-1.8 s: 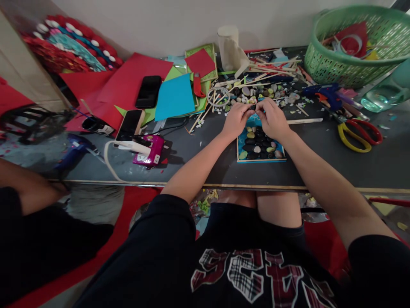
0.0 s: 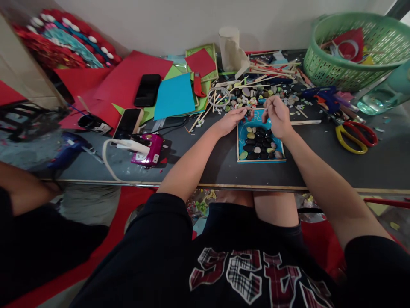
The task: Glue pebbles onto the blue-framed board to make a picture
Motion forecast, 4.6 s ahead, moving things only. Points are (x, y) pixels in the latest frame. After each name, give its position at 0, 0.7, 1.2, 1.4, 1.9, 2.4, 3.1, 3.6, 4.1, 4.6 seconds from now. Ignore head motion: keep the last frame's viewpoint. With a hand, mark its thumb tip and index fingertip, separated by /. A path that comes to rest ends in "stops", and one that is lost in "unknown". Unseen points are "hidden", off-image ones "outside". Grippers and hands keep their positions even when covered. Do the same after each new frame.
left hand: (249, 108)/(252, 116) (251, 112)/(256, 115) (250, 110)/(256, 113) (251, 109)/(257, 113) (252, 110)/(257, 115) (253, 110)/(258, 115) (253, 111)/(257, 112) (254, 113)/(256, 113) (253, 116)/(257, 115) (253, 109)/(256, 110)
right hand: (268, 106)/(260, 110) (254, 115)/(252, 115) (257, 111)/(253, 105) (273, 96)/(268, 99) (285, 102)/(285, 105) (282, 104)/(282, 104) (273, 99)/(273, 98) (255, 113)/(253, 114) (256, 116)/(255, 116) (254, 113)/(252, 111)

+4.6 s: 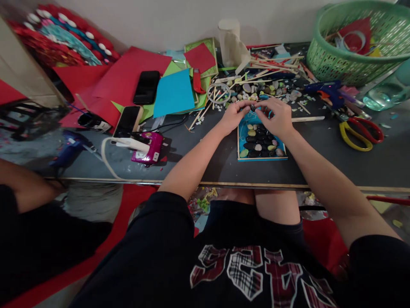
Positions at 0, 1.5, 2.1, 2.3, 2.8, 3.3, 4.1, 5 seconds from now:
left hand: (254, 105)/(257, 107) (258, 111)/(260, 108) (255, 113)/(260, 109) (255, 113)/(260, 110) (256, 113)/(261, 109) (256, 114)/(261, 109) (256, 111)/(261, 107) (257, 111)/(261, 107)
right hand: (255, 109)/(253, 108) (258, 111)/(258, 112) stops

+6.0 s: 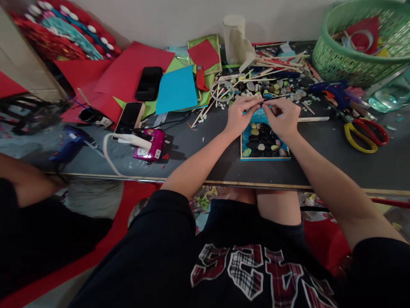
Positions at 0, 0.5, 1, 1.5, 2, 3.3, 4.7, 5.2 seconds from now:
small dark pebble: (262, 104) (264, 107) (263, 104) (263, 104) (263, 107) (260, 102) (260, 105) (261, 112)
left hand: (260, 106)/(264, 100) (263, 107)/(265, 104) (261, 103)/(265, 100) (261, 106)/(265, 102) (265, 110)/(267, 105) (260, 102)/(264, 98) (260, 102)/(262, 101) (264, 108)/(265, 109)
right hand: (261, 104)/(262, 107) (263, 108)/(267, 111) (267, 102)/(267, 106) (261, 105)/(263, 107) (262, 108)/(266, 110) (261, 105)/(260, 104) (264, 107)/(261, 107) (264, 113)/(262, 111)

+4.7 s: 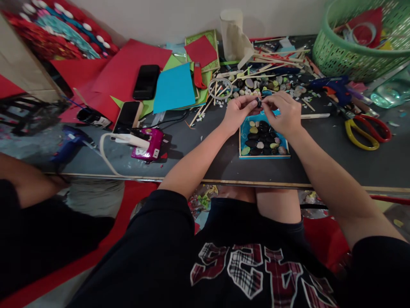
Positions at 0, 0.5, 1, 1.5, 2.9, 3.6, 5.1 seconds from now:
small dark pebble: (259, 103) (260, 110) (261, 109) (262, 111) (260, 109) hidden hidden
left hand: (259, 100)/(261, 98) (263, 106)/(264, 107) (261, 104)/(262, 105) (262, 108)/(264, 109) (258, 112)/(262, 107) (258, 109)/(262, 105) (231, 95)/(228, 100)
right hand: (263, 104)/(260, 104) (263, 111)/(261, 109) (265, 105)/(261, 95) (263, 104)/(262, 105) (266, 101)/(263, 100) (259, 108)/(259, 113) (305, 71)/(301, 83)

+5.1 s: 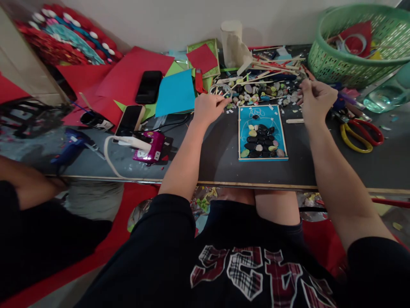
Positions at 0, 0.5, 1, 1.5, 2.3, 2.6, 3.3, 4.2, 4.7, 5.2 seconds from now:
thin white tape roll: (222, 93) (231, 93) (254, 98) (249, 86) (253, 90) (255, 96) (250, 113) (267, 93) (267, 94) (264, 100)
left hand: (231, 99)/(228, 104) (233, 97)/(231, 97) (254, 108)/(254, 103) (251, 106)/(251, 102) (251, 107)/(253, 103) (252, 110)/(255, 106) (246, 110)/(249, 103) (257, 111)/(257, 106) (255, 108)/(258, 104) (258, 113)/(256, 108)
right hand: (301, 78)/(297, 89) (293, 91)/(288, 80) (273, 97)/(266, 89) (316, 91)/(312, 81) (305, 93)/(298, 97) (271, 101)/(268, 92) (246, 125)/(244, 121) (261, 109)/(254, 102) (260, 108)/(254, 102) (260, 112)/(254, 114)

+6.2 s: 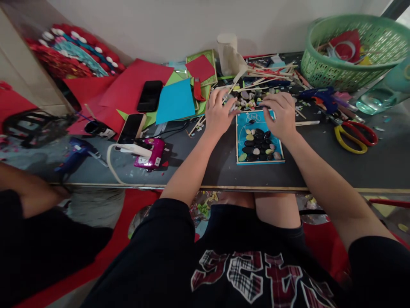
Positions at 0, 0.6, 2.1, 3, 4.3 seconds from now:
left hand: (240, 106)/(238, 100) (234, 101)/(252, 112) (258, 127)/(264, 126) (266, 124)/(273, 121) (264, 129)/(267, 129)
right hand: (263, 107)/(257, 105) (254, 113)/(253, 113) (268, 103)/(268, 105) (276, 98)/(272, 100) (271, 102)/(269, 102)

